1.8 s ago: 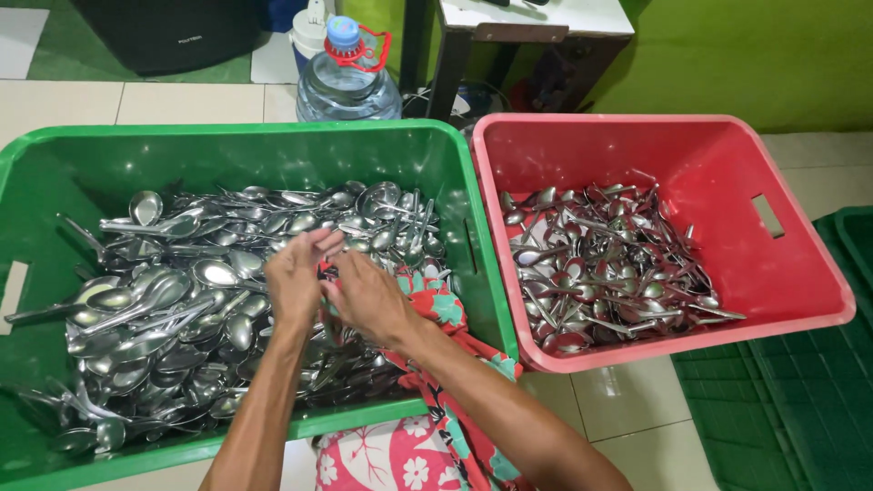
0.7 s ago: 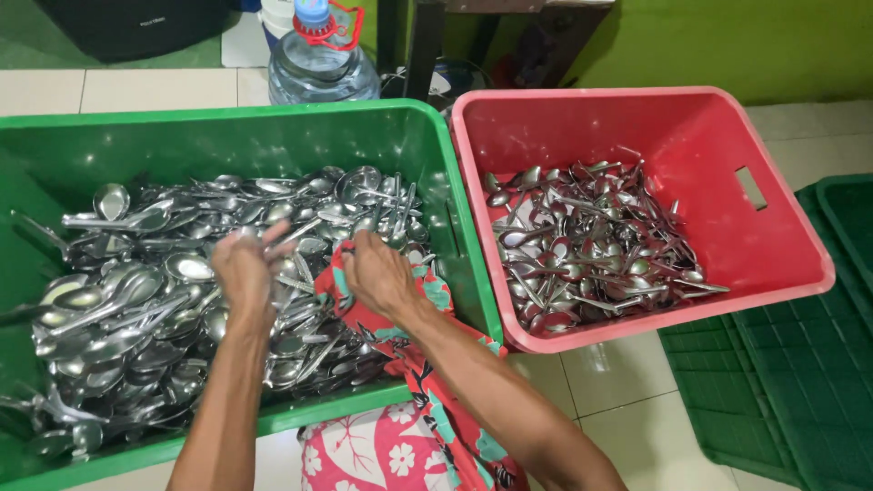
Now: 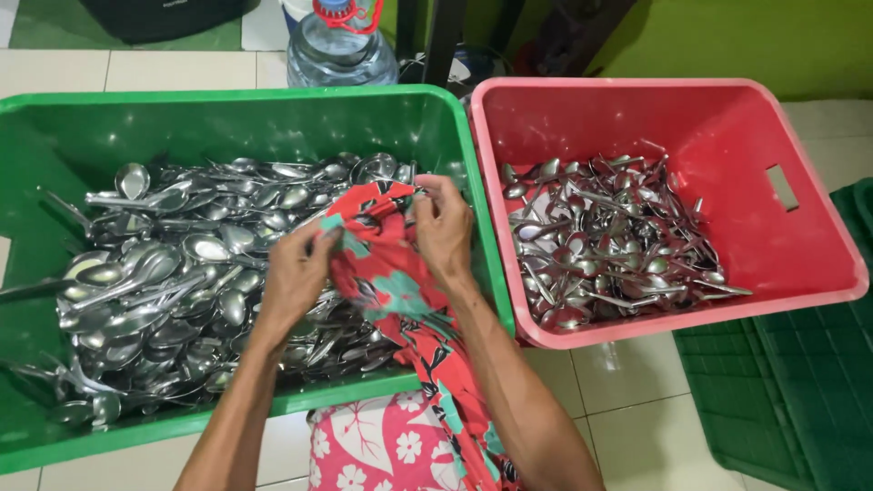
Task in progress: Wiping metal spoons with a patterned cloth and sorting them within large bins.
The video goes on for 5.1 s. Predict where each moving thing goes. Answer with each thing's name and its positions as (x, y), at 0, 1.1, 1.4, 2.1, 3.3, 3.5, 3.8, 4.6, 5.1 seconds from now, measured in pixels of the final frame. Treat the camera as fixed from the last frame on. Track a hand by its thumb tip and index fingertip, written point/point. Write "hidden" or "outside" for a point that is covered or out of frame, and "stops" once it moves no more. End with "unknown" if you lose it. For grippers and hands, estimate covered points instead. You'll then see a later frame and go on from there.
red and teal floral cloth: (406, 307) (401, 285) (430, 300) (426, 321) (438, 353) (438, 349) (430, 332) (429, 342) (435, 360)
wide metal soup spoon: hidden hidden hidden hidden (339, 231) (342, 230) (329, 236) (303, 204) (352, 227)
left hand: (346, 241)/(347, 256) (358, 196)/(357, 190) (249, 217)/(242, 210) (198, 244)/(195, 245) (321, 239)/(329, 231) (317, 241)/(327, 231) (292, 237)/(302, 230) (312, 227)/(331, 232) (337, 243)/(351, 262)
right hand: (418, 203)/(411, 181) (422, 182)/(399, 165) (474, 135)/(473, 142) (402, 193)/(405, 184) (363, 224)/(367, 221) (372, 219)/(377, 213) (384, 218)/(385, 202) (374, 216)/(371, 216) (368, 217)/(370, 215)

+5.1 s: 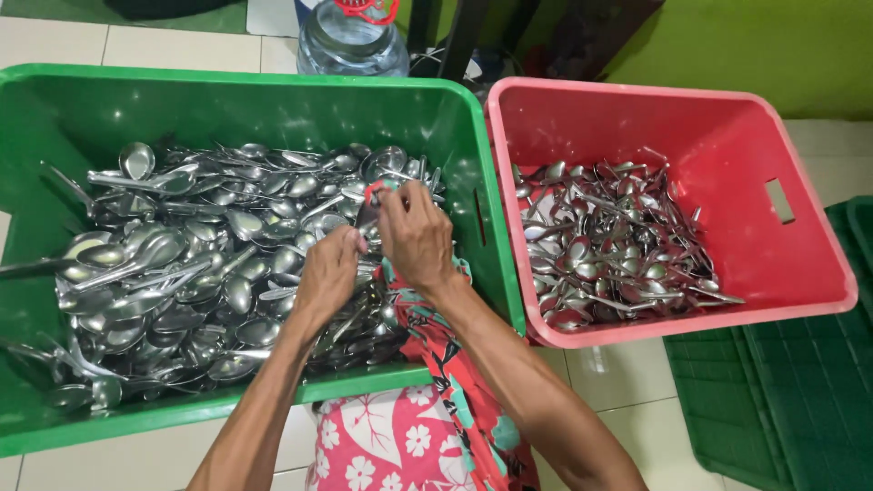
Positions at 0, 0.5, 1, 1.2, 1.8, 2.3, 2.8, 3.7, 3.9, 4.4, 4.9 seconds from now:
red and teal floral cloth: (443, 355) (448, 357) (445, 347) (437, 329) (435, 331) (448, 353) (458, 362) (444, 358) (435, 327) (440, 330) (439, 333)
wide metal soup spoon: (367, 218) (352, 220) (370, 219) (383, 217) (354, 199) (353, 240) (344, 257) (357, 236) (367, 228) (368, 191) (354, 194)
left hand: (351, 234)/(363, 253) (349, 229)/(357, 231) (367, 250)/(372, 241) (374, 247)/(371, 249) (369, 220)/(361, 210) (365, 243)/(373, 256) (338, 220)/(364, 232) (366, 251)/(359, 224) (369, 254)/(360, 227) (414, 293)/(401, 264) (394, 268)/(397, 238)
right hand: (384, 209)/(385, 208) (368, 222)/(358, 209) (383, 210)/(373, 201) (417, 188)/(412, 181) (380, 198)/(385, 193) (368, 231)/(353, 215) (360, 242)/(345, 225) (384, 219)/(383, 218) (429, 187)/(425, 178) (421, 187)/(420, 183) (408, 188)/(406, 187)

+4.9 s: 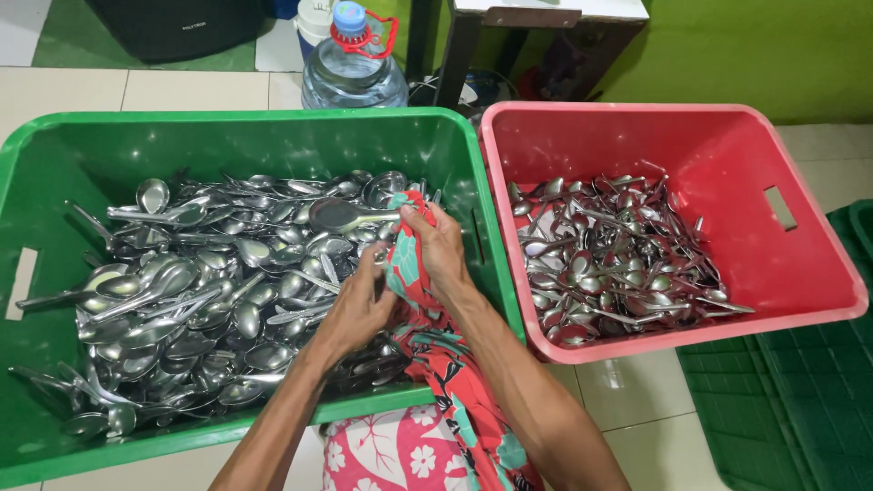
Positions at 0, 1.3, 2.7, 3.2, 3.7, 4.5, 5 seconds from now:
red and teal floral cloth: (436, 348) (447, 381) (435, 357) (436, 367) (430, 361) (433, 356) (434, 343)
wide metal soup spoon: (349, 215) (311, 251) hidden hidden hidden hidden hidden
long-handled metal spoon: hidden hidden hidden hidden hidden (360, 253) (339, 250)
left hand: (390, 286)/(392, 256) (296, 228)/(302, 239) (325, 282)/(335, 277) (305, 246)/(310, 220) (307, 285)/(304, 293) (346, 267)/(337, 294) (330, 261)/(338, 274)
right hand: (400, 208)/(399, 207) (332, 269)/(325, 246) (382, 240)/(383, 232) (382, 239)/(384, 230) (389, 229)/(384, 221) (389, 223)/(379, 213) (423, 213)/(415, 197)

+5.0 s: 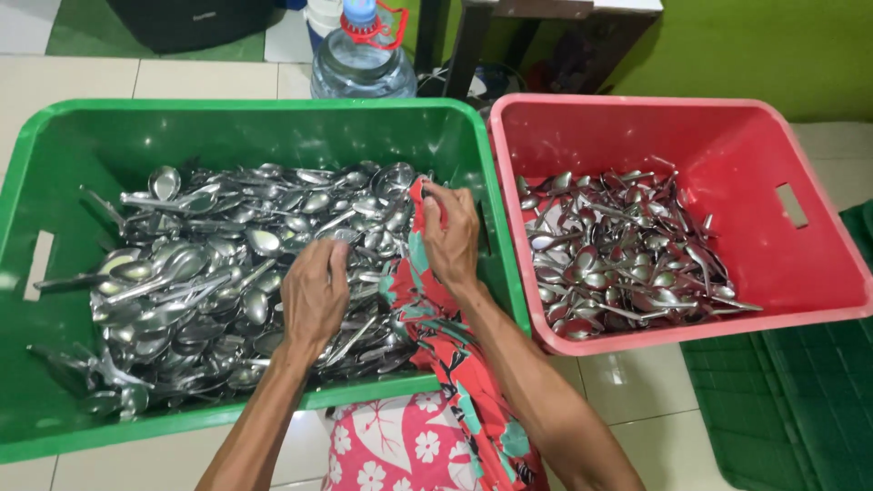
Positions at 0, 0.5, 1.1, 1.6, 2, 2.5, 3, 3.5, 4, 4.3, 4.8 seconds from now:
red and teal floral cloth: (439, 334) (445, 351) (440, 341) (435, 339) (435, 342) (446, 338) (433, 343) (430, 354) stops
long-handled metal spoon: (346, 239) (367, 236) (377, 222) (366, 209) (383, 207) (410, 194) (372, 218) (324, 249) (306, 246) (302, 236) (356, 247)
left hand: (337, 249)/(345, 263) (349, 259)/(357, 267) (350, 259)/(359, 268) (353, 250)/(361, 261) (364, 255)/(353, 224) (395, 316)/(402, 305) (357, 263)/(350, 232) (296, 184)/(326, 215) (260, 185)/(294, 204) (247, 192)/(302, 196) (353, 247)/(376, 265)
right hand: (431, 205)/(424, 188) (394, 214)/(397, 217) (412, 197)/(413, 196) (372, 222)/(369, 214) (376, 222)/(374, 219) (398, 201)/(395, 209) (370, 238)/(374, 247) (350, 273)/(351, 283) (349, 286)/(359, 297) (346, 286)/(349, 299) (368, 231)/(363, 220)

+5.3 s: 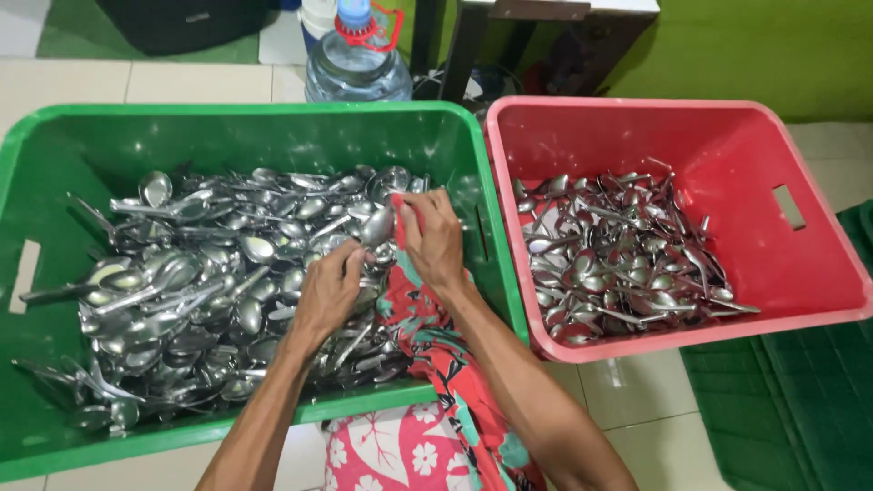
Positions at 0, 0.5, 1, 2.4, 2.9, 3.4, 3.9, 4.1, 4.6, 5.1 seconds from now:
red and teal floral cloth: (434, 352) (440, 378) (425, 352) (440, 350) (433, 344) (441, 352) (436, 347) (431, 344) (438, 356) (452, 367)
long-handled metal spoon: hidden hidden hidden (365, 237) (356, 221) (362, 242) (374, 215) (377, 217) (333, 238) (327, 246)
left hand: (353, 253)/(369, 259) (404, 194)/(411, 170) (359, 287)/(360, 276) (348, 260)/(355, 284) (338, 255)/(347, 269) (355, 262)/(358, 277) (351, 254)/(360, 273) (369, 256)/(368, 279) (306, 194)/(344, 199) (317, 199)/(343, 199)
right hand: (402, 209)/(398, 202) (367, 258)/(367, 251) (406, 227)/(397, 201) (384, 212)/(374, 190) (413, 203)/(405, 192) (380, 231)/(381, 228) (366, 221)/(363, 231) (354, 227)/(357, 236) (345, 254)/(343, 269) (347, 272)/(323, 243)

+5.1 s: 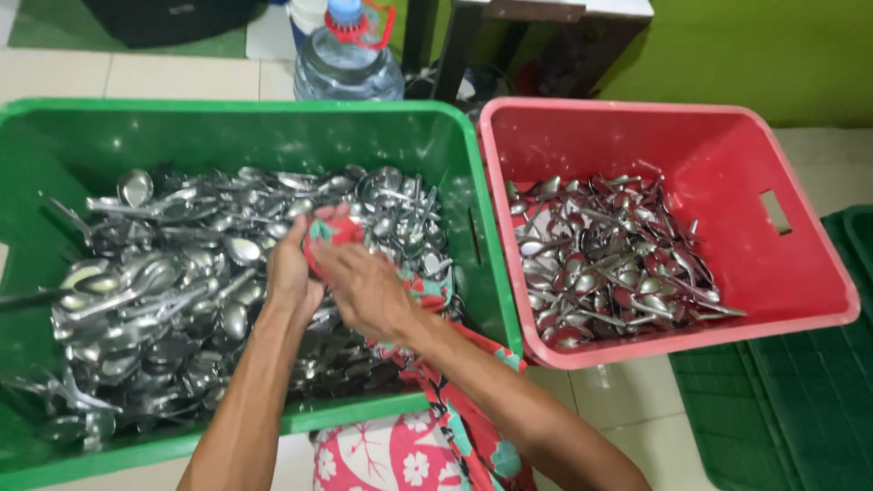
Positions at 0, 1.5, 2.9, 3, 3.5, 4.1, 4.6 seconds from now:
red and teal floral cloth: (443, 379) (429, 367) (423, 370) (427, 366) (427, 354) (417, 342) (419, 367)
long-handled metal spoon: (316, 252) (343, 239) (359, 222) (355, 211) (396, 248) (330, 276) (325, 277)
left hand: (307, 204)/(334, 204) (318, 210)/(366, 228) (352, 242)/(371, 251) (343, 234)/(359, 250) (353, 222)/(355, 237) (291, 210)/(324, 208) (287, 199)/(316, 185)
right hand: (336, 279)/(312, 250) (374, 248)/(360, 221) (367, 225)/(361, 203) (364, 233)/(354, 221) (381, 221)/(386, 242) (404, 209)/(392, 215) (329, 280)/(348, 305)

